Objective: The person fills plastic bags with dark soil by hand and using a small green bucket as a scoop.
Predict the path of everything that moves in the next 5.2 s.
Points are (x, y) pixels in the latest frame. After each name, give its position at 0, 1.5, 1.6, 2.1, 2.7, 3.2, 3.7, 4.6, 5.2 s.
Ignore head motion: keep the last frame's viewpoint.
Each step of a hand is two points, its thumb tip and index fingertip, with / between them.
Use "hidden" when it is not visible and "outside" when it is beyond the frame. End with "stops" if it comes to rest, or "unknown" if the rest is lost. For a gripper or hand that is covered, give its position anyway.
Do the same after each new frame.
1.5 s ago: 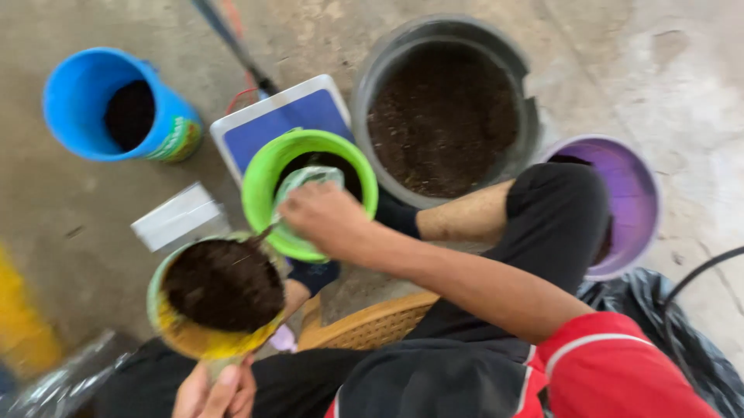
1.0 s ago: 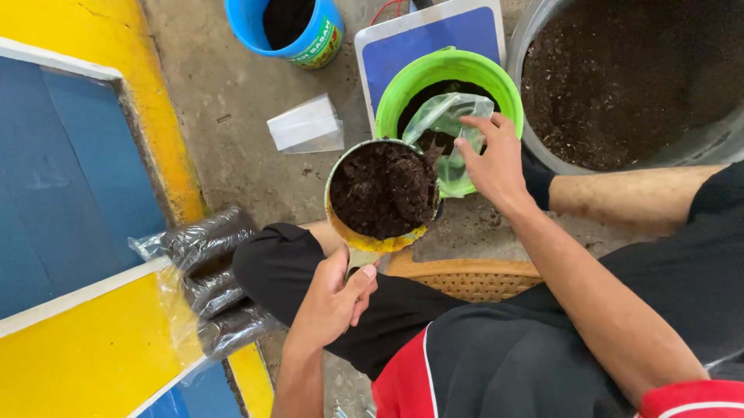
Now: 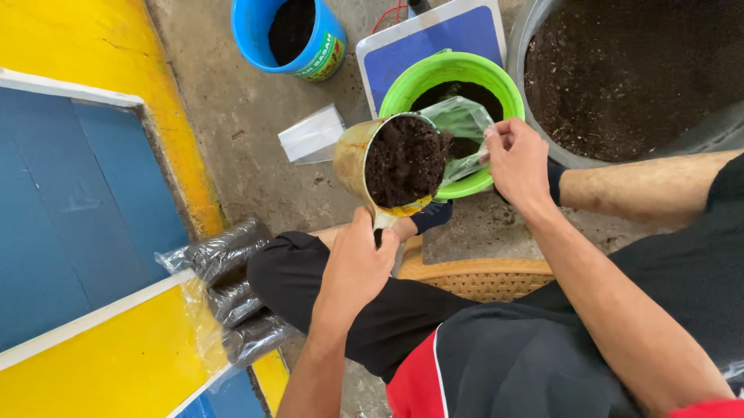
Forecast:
pale green stained scoop with handle: (393, 163) (346, 194) (346, 197) (355, 197) (356, 203) (345, 199) (349, 208) (371, 162) (384, 150)
open clear plastic bag: (460, 135) (438, 136) (434, 138) (426, 132) (422, 149) (411, 137) (413, 138) (441, 139) (448, 144)
left hand: (388, 228)/(375, 226) (346, 268)/(357, 262) (347, 269)/(358, 264) (353, 271)/(361, 267) (353, 275)/(362, 272) (345, 276)/(355, 270) (348, 280)/(357, 273) (352, 230)/(341, 229) (378, 206)/(360, 204)
right hand: (484, 133)/(488, 135) (438, 168)/(413, 149) (438, 169)/(406, 147) (439, 202)/(371, 128) (443, 165)/(427, 151) (435, 158)/(429, 149) (441, 155)/(406, 163) (452, 149)/(448, 123) (470, 153)/(457, 110)

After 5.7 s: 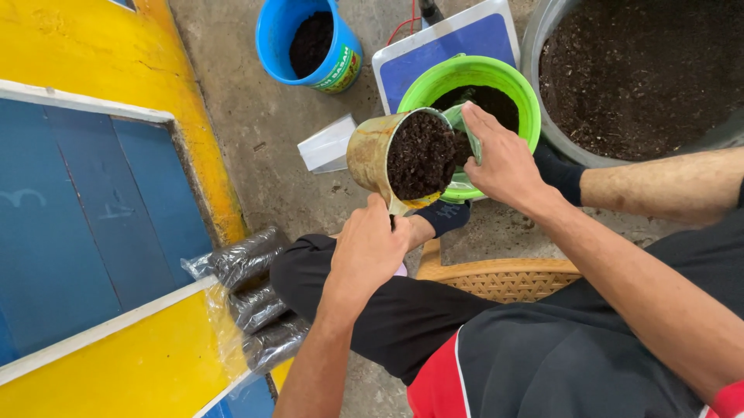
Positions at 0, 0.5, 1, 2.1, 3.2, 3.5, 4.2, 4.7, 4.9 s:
pale green stained scoop with handle: (400, 157) (399, 150) (410, 143) (421, 142) (423, 138) (433, 139) (429, 143) (435, 152) (373, 127)
open clear plastic bag: (464, 145) (461, 143) (470, 145) (472, 146) (481, 138) (490, 143) (489, 140) (493, 132) (456, 148)
left hand: (398, 216)/(381, 216) (412, 206)/(388, 204) (429, 206)/(410, 202) (434, 210)/(419, 203) (430, 207)/(417, 198) (428, 205)/(415, 196) (427, 209)/(412, 189) (426, 208)/(416, 189) (413, 185)/(400, 173)
right hand: (475, 161)/(467, 104) (474, 163)/(465, 103) (471, 162)/(469, 102) (473, 160)/(477, 99) (480, 159)/(489, 98) (479, 161)/(491, 103) (470, 159)/(489, 102) (475, 164)/(489, 104) (491, 161)/(494, 105)

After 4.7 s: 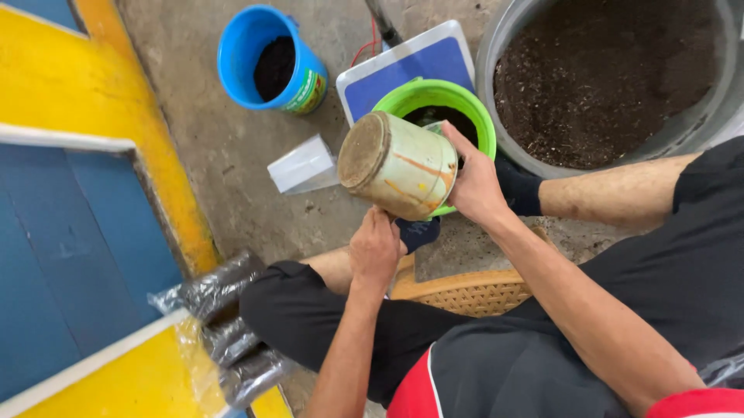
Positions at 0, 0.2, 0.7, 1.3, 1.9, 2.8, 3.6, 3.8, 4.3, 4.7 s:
pale green stained scoop with handle: (398, 165) (336, 142) (323, 113) (305, 83) (361, 121) (331, 60) (346, 130) (324, 84) outside (603, 52)
open clear plastic bag: (449, 145) (417, 161) (425, 158) (413, 138) (434, 157) (403, 135) (416, 164) (429, 140) (640, 75) (608, 131)
left hand: (392, 219)/(380, 201) (378, 197)/(365, 186) (392, 158)/(347, 156) (352, 147)/(334, 139) (382, 172)/(367, 167) (342, 121)/(320, 107) (380, 184)/(362, 178) (374, 160)/(357, 148) (534, 64)/(501, 30) (559, 119)/(553, 102)
right hand: (434, 176)/(443, 119) (449, 172)/(450, 119) (450, 139)/(461, 129) (452, 82)/(461, 87) (454, 119)/(465, 109) (420, 87)/(425, 98) (433, 124)/(434, 126) (486, 84)/(473, 97) outside (681, 129)/(689, 135)

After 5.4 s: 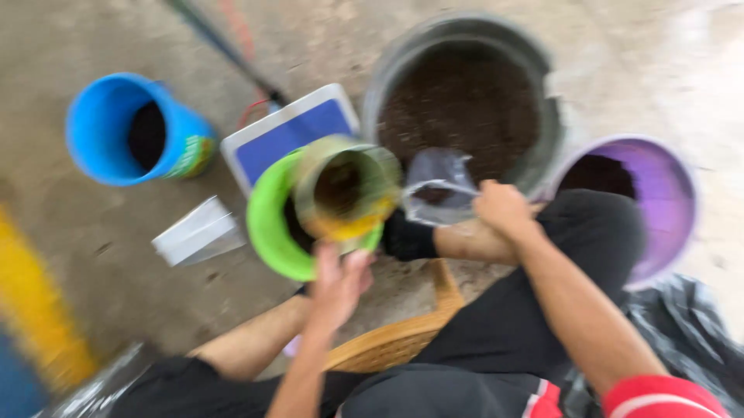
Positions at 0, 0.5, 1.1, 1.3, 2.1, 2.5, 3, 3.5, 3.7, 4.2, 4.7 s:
pale green stained scoop with handle: (346, 189) (324, 207) (303, 224) (327, 219) (310, 202) (311, 201) (325, 223) (317, 221) (329, 218) (347, 204) (347, 204)
bright green bucket: (308, 215) (308, 215) (303, 208) (302, 210) (302, 218) (303, 212) (304, 213) (299, 211) (310, 198) stops
right hand: (483, 197)/(490, 198) (464, 193)/(482, 182) (361, 183)/(372, 151) (348, 188)/(358, 162) (360, 203)/(358, 171) (361, 199)/(359, 166) (362, 197)/(357, 163) (341, 189)/(350, 166) (345, 185)/(361, 158) (445, 188)/(481, 168) (474, 175)/(471, 171)

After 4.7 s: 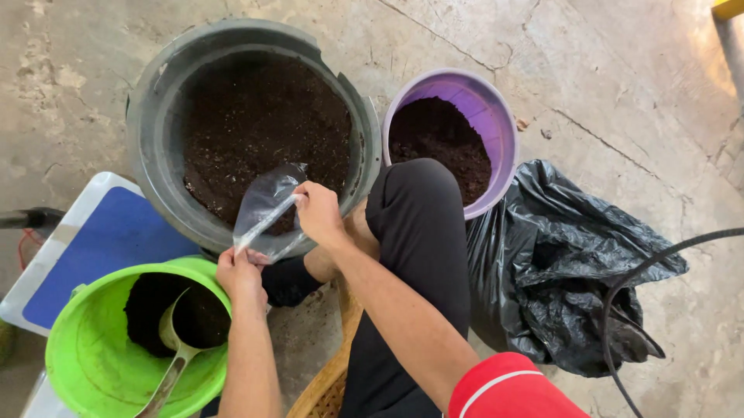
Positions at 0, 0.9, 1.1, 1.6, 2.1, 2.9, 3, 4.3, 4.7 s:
open clear plastic bag: (272, 215) (258, 213) (262, 209) (247, 226) (251, 220) (236, 263) (243, 327) outside (168, 416)
bright green bucket: (139, 343) (139, 343) (139, 343) (139, 343) (121, 359) (80, 345) (57, 379) (42, 395) (42, 395)
left hand: (239, 246)/(242, 246) (219, 215)/(219, 240) (222, 222)/(215, 228) (202, 237)/(195, 259) (142, 362)/(113, 373) (177, 361)/(162, 345) (150, 368)/(110, 354) outside outside
right hand: (297, 198)/(293, 195) (280, 192)/(300, 197) (276, 188)/(301, 209) (271, 199)/(292, 207) (272, 180)/(291, 205) (270, 211)/(291, 240) (279, 261)/(301, 289) (147, 377)/(187, 388) (144, 374)/(183, 386)

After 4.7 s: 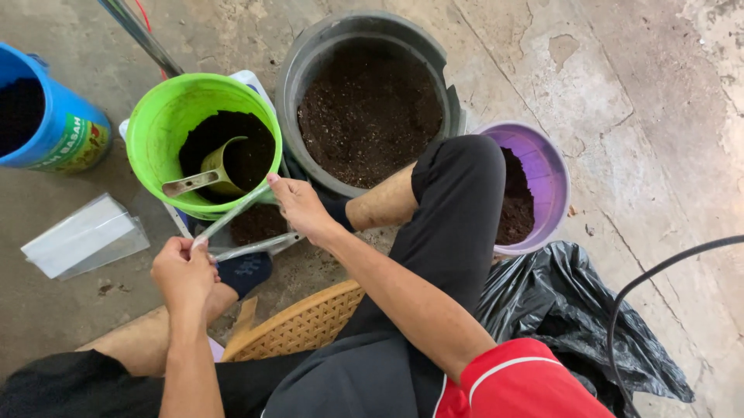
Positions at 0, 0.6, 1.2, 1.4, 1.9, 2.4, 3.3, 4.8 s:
open clear plastic bag: (251, 223) (258, 231) (255, 233) (261, 229) (266, 232) (267, 236) (257, 236) (254, 223)
left hand: (200, 236)/(203, 245) (207, 253)/(211, 249) (209, 256)/(207, 263) (235, 246)/(229, 260) (230, 246)/(210, 238) (296, 300)/(266, 292) (170, 205)/(174, 203) (206, 238)/(214, 238)
right hand: (271, 173)/(281, 201) (292, 199)/(289, 204) (283, 202)/(294, 205) (284, 210)/(277, 199) (286, 187)/(294, 200) (285, 189)/(301, 202) (281, 198)/(292, 207) (269, 187)/(276, 199)

